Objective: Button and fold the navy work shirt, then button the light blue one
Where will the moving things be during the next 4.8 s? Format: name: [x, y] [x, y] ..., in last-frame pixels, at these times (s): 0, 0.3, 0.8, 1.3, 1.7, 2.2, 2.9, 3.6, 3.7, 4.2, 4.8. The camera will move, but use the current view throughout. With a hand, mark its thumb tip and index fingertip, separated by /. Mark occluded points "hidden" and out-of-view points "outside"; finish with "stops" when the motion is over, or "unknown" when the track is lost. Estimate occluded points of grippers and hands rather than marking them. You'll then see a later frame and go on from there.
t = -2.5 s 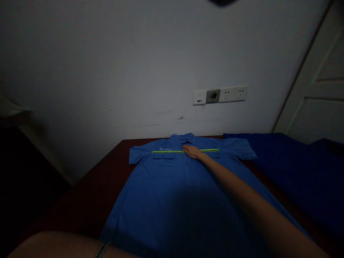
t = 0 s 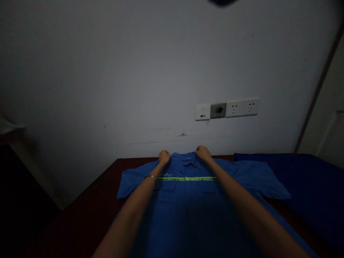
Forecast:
left hand: [168, 155]/[169, 155] [173, 155]/[173, 156] [172, 156]/[171, 151] [175, 150]/[173, 156] [172, 154]/[172, 150] [170, 151]/[172, 152] [178, 150]/[176, 148] [171, 151]/[174, 150] [171, 150]/[173, 150] [171, 150]/[174, 150] [170, 147]/[172, 146]
right hand: [197, 152]/[197, 151] [194, 152]/[195, 151] [197, 153]/[196, 151] [198, 153]/[194, 150] [200, 154]/[195, 151] [195, 151]/[194, 150] [195, 149]/[194, 149] [196, 145]/[195, 145] [195, 145]/[194, 143] [176, 158]/[177, 160] [174, 167]/[175, 163]

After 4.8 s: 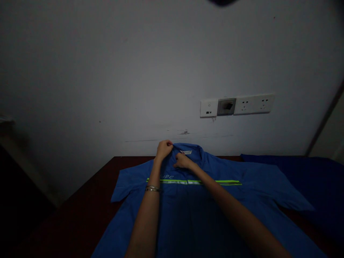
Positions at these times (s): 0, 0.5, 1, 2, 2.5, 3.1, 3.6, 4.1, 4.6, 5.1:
left hand: [171, 146]/[173, 145] [172, 144]/[174, 143] [173, 144]/[176, 140] [201, 160]/[196, 164] [184, 148]/[179, 150] [172, 147]/[173, 147] [173, 151]/[174, 152] [172, 152]/[173, 151] [182, 159]/[184, 159] [186, 177]/[187, 170]
right hand: [175, 167]/[176, 163] [193, 145]/[192, 140] [195, 144]/[194, 144] [196, 139]/[197, 140] [196, 140]/[197, 139] [197, 143]/[199, 144] [197, 152]/[199, 152] unknown

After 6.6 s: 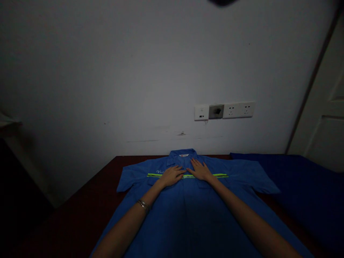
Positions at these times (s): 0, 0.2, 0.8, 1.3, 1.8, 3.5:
left hand: [183, 176]/[187, 171] [182, 176]/[186, 171] [148, 166]/[149, 156] [117, 174]/[114, 177] [126, 182]/[118, 191] [140, 191]/[144, 185]

